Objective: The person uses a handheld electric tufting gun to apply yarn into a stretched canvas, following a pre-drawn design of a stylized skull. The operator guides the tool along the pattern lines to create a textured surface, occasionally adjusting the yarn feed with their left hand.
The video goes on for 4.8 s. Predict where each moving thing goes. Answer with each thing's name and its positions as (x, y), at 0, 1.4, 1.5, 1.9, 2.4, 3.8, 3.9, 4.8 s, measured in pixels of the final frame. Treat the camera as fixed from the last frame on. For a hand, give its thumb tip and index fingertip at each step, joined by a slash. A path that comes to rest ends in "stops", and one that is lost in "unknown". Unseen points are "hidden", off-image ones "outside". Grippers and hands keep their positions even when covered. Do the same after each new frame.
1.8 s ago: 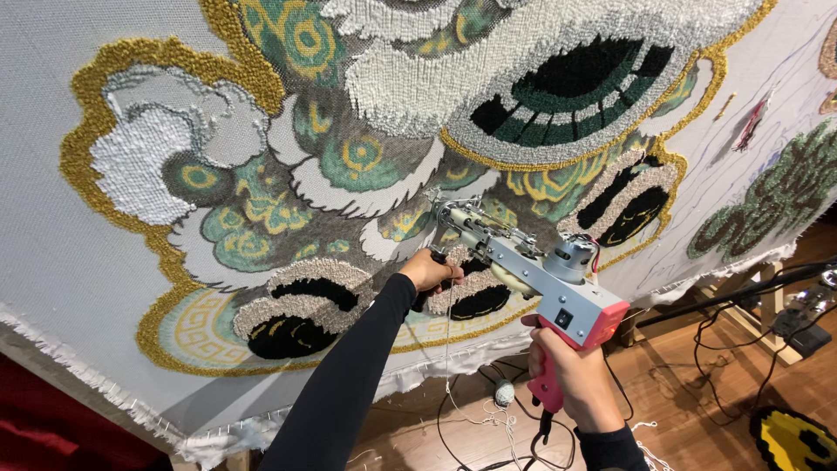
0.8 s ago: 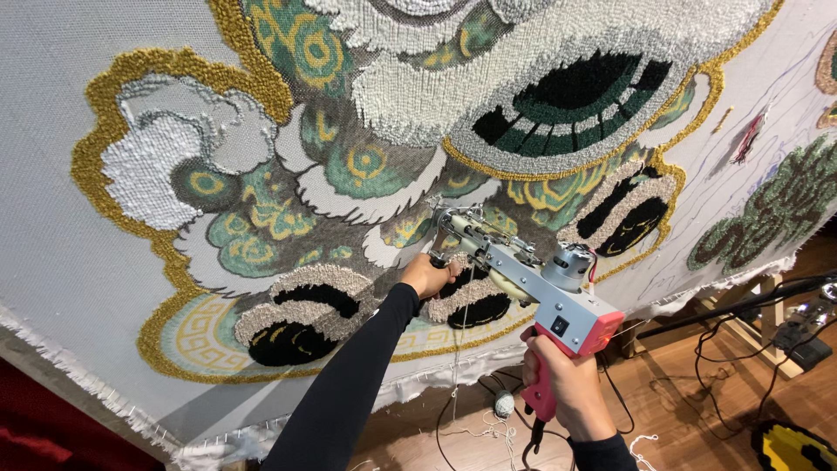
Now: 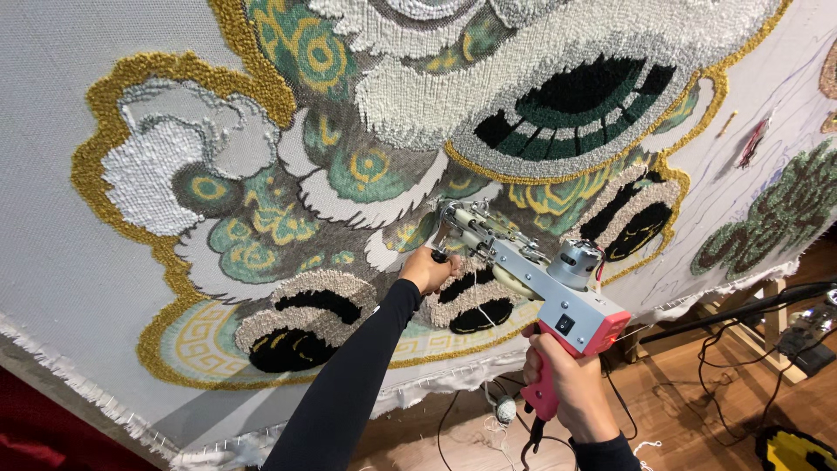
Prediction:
pink and silver electric tufting gun: (552, 290) (557, 290) (561, 290) (626, 293) (638, 301) (605, 295) (603, 293) (558, 284)
left hand: (460, 261)/(445, 270) (466, 257)/(450, 272) (472, 258)/(467, 256) (519, 273)/(519, 285) (521, 285)/(521, 290) (499, 290)/(500, 294) (499, 288)/(499, 292) (438, 267)/(427, 267)
right hand: (536, 340)/(529, 335) (545, 340)/(535, 332) (553, 340)/(539, 329) (636, 358)/(630, 357) (651, 364)/(638, 362) (608, 350)/(582, 342) (606, 350)/(581, 342) (556, 332)/(540, 322)

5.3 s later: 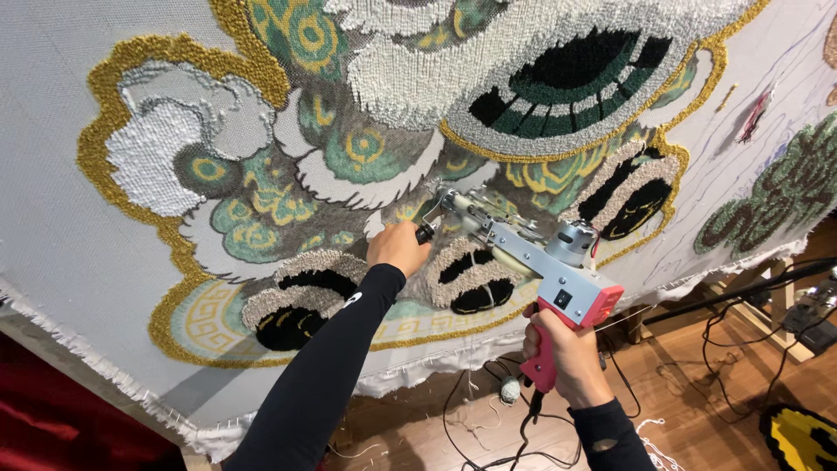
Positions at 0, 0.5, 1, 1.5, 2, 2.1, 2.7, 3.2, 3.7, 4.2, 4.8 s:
pink and silver electric tufting gun: (549, 270) (550, 265) (550, 262) (551, 262) (552, 263) (554, 263) (640, 274) (619, 284) (605, 280) (581, 276) (541, 279)
left hand: (427, 248)/(415, 243) (425, 242)/(417, 237) (427, 238)/(417, 231) (429, 236)/(420, 225) (433, 240)/(423, 234) (437, 241)/(427, 243) (520, 260)/(524, 263) (499, 277)/(505, 279) (486, 281)/(488, 288) (473, 275)/(473, 278) (422, 248)/(414, 251)
right hand: (536, 314)/(531, 315) (537, 312)/(530, 311) (538, 309)/(530, 306) (540, 309)/(531, 306) (539, 311)/(529, 304) (544, 312)/(531, 301) (655, 337)/(650, 337) (631, 342)/(625, 345) (612, 339)/(592, 329) (582, 332)/(560, 317) (531, 325)/(525, 321)

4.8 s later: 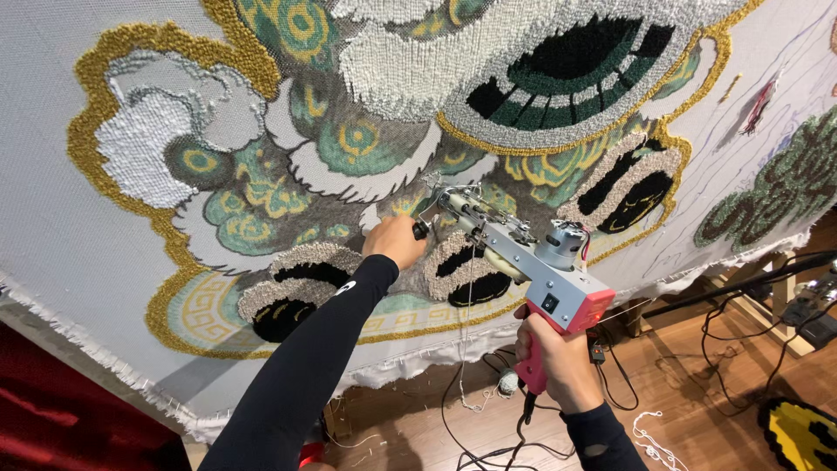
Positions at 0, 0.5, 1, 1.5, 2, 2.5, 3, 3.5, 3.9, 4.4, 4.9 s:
pink and silver electric tufting gun: (539, 273) (542, 268) (543, 268) (542, 269) (539, 268) (554, 270) (625, 287) (629, 298) (603, 293) (593, 290) (576, 282)
left hand: (421, 243)/(412, 246) (424, 237)/(416, 235) (423, 236)/(413, 235) (426, 234)/(417, 234) (431, 234)/(423, 233) (451, 241)/(438, 240) (514, 260)/(517, 255) (513, 275)/(518, 278) (495, 281)/(501, 283) (488, 278)/(492, 281) (477, 269)/(482, 272)
right hand: (527, 320)/(521, 316) (528, 315)/(523, 311) (526, 316)/(519, 310) (525, 319)/(519, 312) (528, 315)/(523, 311) (548, 321)/(536, 304) (637, 359)/(612, 339) (638, 367)/(605, 344) (611, 358)/(580, 340) (596, 349)/(567, 334) (576, 337)/(553, 324)

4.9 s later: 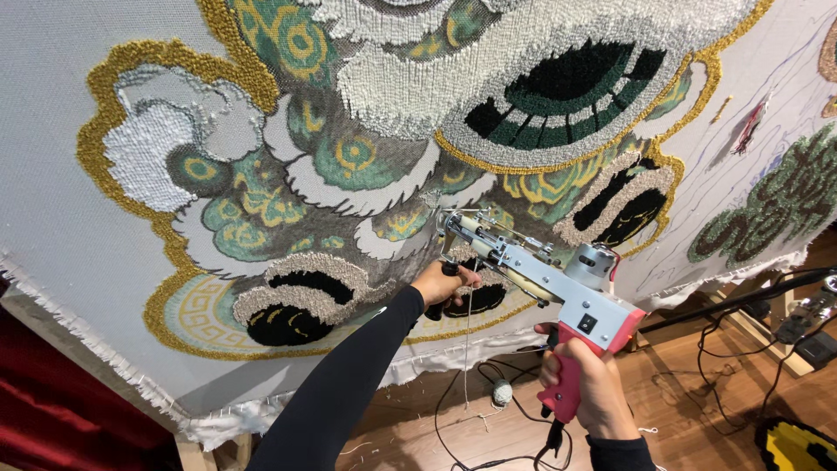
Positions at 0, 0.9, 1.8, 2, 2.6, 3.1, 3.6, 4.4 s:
pink and silver electric tufting gun: (566, 290) (533, 287) (534, 283) (536, 280) (548, 280) (617, 297) (611, 307) (588, 301)
left hand: (471, 276)/(476, 280) (450, 260)/(439, 275) (446, 248)/(431, 265) (445, 246)/(427, 260) (457, 248)/(444, 259) (509, 273)/(513, 280) (506, 283)/(509, 287) (485, 284)/(490, 288)
right hand: (564, 344)/(542, 331) (521, 337)/(513, 326) (520, 332)/(514, 326) (520, 329)/(517, 325) (536, 332)/(524, 318) (626, 363)/(610, 350) (618, 370)/(608, 361) (589, 358)/(588, 366)

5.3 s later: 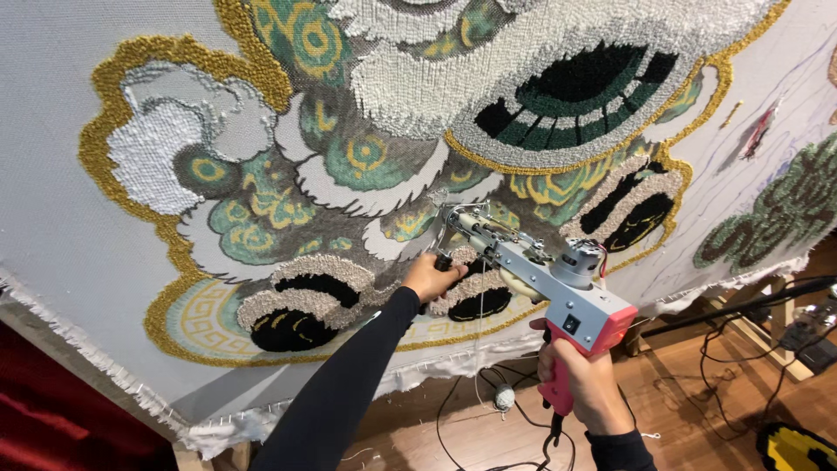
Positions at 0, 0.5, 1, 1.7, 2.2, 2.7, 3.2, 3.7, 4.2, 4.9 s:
pink and silver electric tufting gun: (556, 290) (537, 292) (540, 291) (543, 284) (574, 290) (654, 308) (642, 299) (619, 307) (608, 305) (595, 298)
left hand: (464, 270)/(455, 278) (421, 255)/(416, 258) (421, 251)/(414, 247) (425, 244)/(420, 240) (469, 263)/(461, 261) (535, 273)/(529, 287) (513, 276)/(520, 280) (496, 302)/(501, 308) (488, 303)/(485, 309) (483, 299)/(477, 304)
right hand: (550, 342)/(536, 325) (526, 338)/(522, 335) (527, 336)/(521, 329) (529, 331)/(524, 323) (572, 346)/(558, 326) (659, 382)/(630, 355) (649, 368)/(616, 343) (626, 371)/(599, 355) (614, 369)/(583, 349) (598, 356)/(571, 341)

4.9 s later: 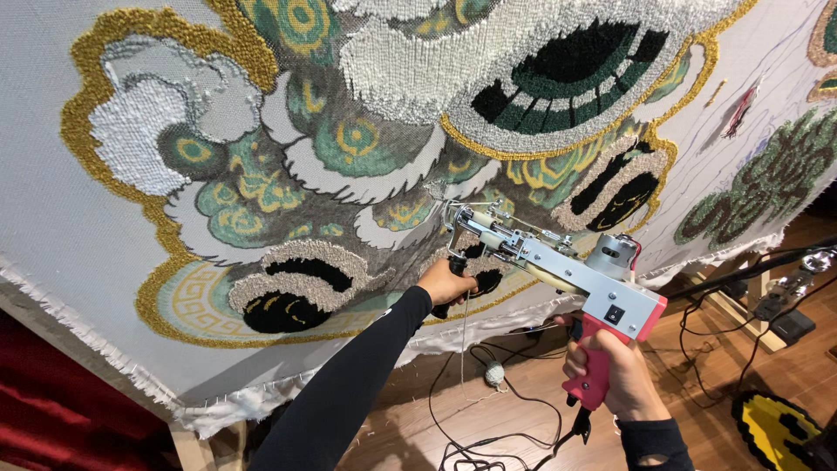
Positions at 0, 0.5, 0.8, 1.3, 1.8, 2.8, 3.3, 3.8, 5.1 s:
pink and silver electric tufting gun: (586, 280) (583, 282) (582, 282) (563, 278) (536, 276) (537, 261) (570, 268) (652, 284) (593, 276)
left hand: (474, 283)/(469, 288) (474, 280)/(465, 283) (474, 279)/(464, 281) (460, 268)/(448, 271) (429, 237)/(419, 241) (429, 226)/(421, 220) (472, 243)/(467, 233) (528, 254)/(532, 259) (492, 268)/(493, 272)
right hand: (589, 338)/(562, 323) (586, 340)/(561, 322) (584, 343)/(559, 324) (559, 332)/(541, 317) (527, 322)/(519, 311) (528, 307)/(521, 303) (565, 329)/(550, 308) (661, 351)/(628, 330) (601, 335)/(575, 320)

